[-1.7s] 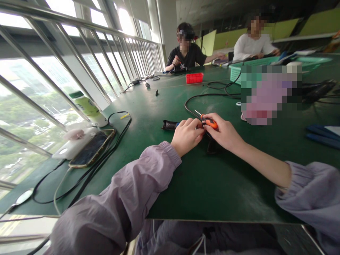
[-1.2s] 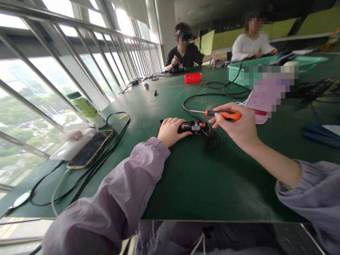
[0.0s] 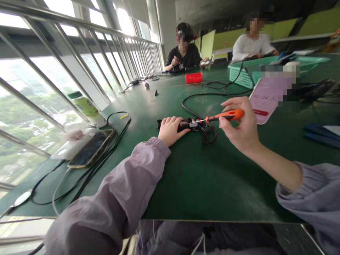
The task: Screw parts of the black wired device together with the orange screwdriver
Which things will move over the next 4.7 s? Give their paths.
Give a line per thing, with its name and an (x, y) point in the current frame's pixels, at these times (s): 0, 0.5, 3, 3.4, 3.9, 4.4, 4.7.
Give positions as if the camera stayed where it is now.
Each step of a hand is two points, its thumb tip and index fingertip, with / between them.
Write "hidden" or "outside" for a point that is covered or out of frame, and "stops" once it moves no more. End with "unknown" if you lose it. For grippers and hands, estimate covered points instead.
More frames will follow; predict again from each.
orange screwdriver: (220, 116) (219, 115) (218, 120) (218, 121) (216, 118) stops
right hand: (220, 119)/(222, 109) (219, 118)/(224, 106) (216, 122)/(219, 111) (215, 123)/(218, 113) stops

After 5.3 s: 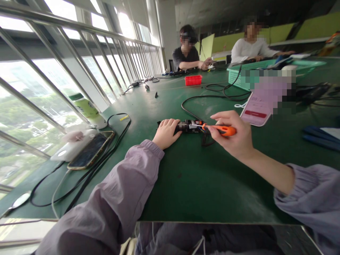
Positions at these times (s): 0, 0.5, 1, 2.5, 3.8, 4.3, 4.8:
orange screwdriver: (214, 129) (212, 123) (211, 125) (218, 114) (210, 94) (204, 94) (201, 92)
black wired device: (184, 127) (184, 127) (183, 127) (183, 124) (181, 118) stops
left hand: (181, 132)/(181, 122) (181, 132)/(180, 122) (181, 132)/(181, 122) (182, 128)/(180, 120) (178, 122)/(179, 112) stops
right hand: (210, 129)/(212, 119) (211, 128)/(213, 115) (211, 129)/(213, 117) (213, 113)/(215, 114) (210, 92)/(208, 94) (205, 94)/(203, 88) (202, 90)/(200, 87)

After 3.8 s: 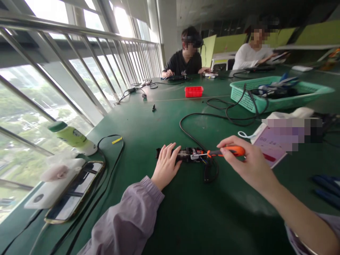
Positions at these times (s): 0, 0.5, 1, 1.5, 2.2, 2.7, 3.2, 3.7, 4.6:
orange screwdriver: (222, 152) (215, 152) (211, 150) (212, 144) (209, 147) (210, 150) (209, 151) (208, 149) (205, 148)
right hand: (221, 149)/(219, 149) (216, 153)/(213, 143) (213, 151)/(209, 141) (217, 142)/(210, 138) (207, 139)/(215, 143) (209, 143)/(220, 151) (208, 144)/(222, 153) (203, 148)/(214, 152) (205, 145)/(207, 142)

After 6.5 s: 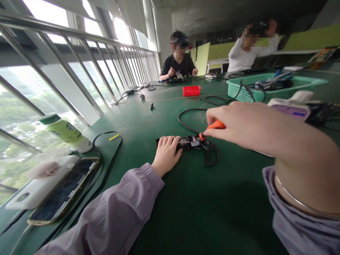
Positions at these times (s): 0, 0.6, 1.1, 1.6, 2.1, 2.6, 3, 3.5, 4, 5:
right hand: (207, 130)/(215, 131) (212, 133)/(213, 133) (203, 131)/(210, 131) (209, 129)/(207, 125) (212, 129)/(210, 127) (210, 129)/(212, 126) (211, 131)/(215, 129) (208, 134)/(216, 133) (204, 135)/(216, 138) (207, 134)/(221, 136)

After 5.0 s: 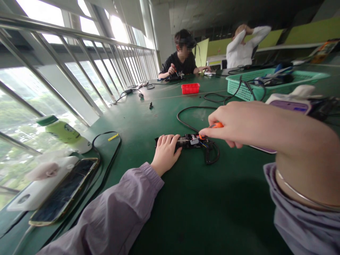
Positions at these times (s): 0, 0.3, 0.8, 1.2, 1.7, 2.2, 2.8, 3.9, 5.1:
orange screwdriver: (208, 132) (209, 130) (211, 130) (198, 127) (199, 119) (202, 121) (205, 123) (207, 126) (210, 130)
right hand: (204, 131)/(219, 133) (213, 130)/(218, 133) (209, 129)/(213, 130) (193, 132)/(191, 123) (199, 122)/(198, 116) (202, 122)/(198, 114) (204, 122)/(201, 115) (209, 128)/(215, 125) (211, 129)/(216, 131)

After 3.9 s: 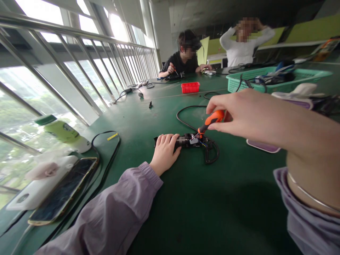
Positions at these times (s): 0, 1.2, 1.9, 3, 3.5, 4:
orange screwdriver: (206, 125) (209, 128) (213, 132) (215, 132) (211, 131) (215, 129)
right hand: (208, 127)/(214, 124) (210, 127)/(216, 130) (218, 136)/(219, 140) (218, 133)/(216, 136) (211, 125)/(207, 127) (216, 125)/(219, 129)

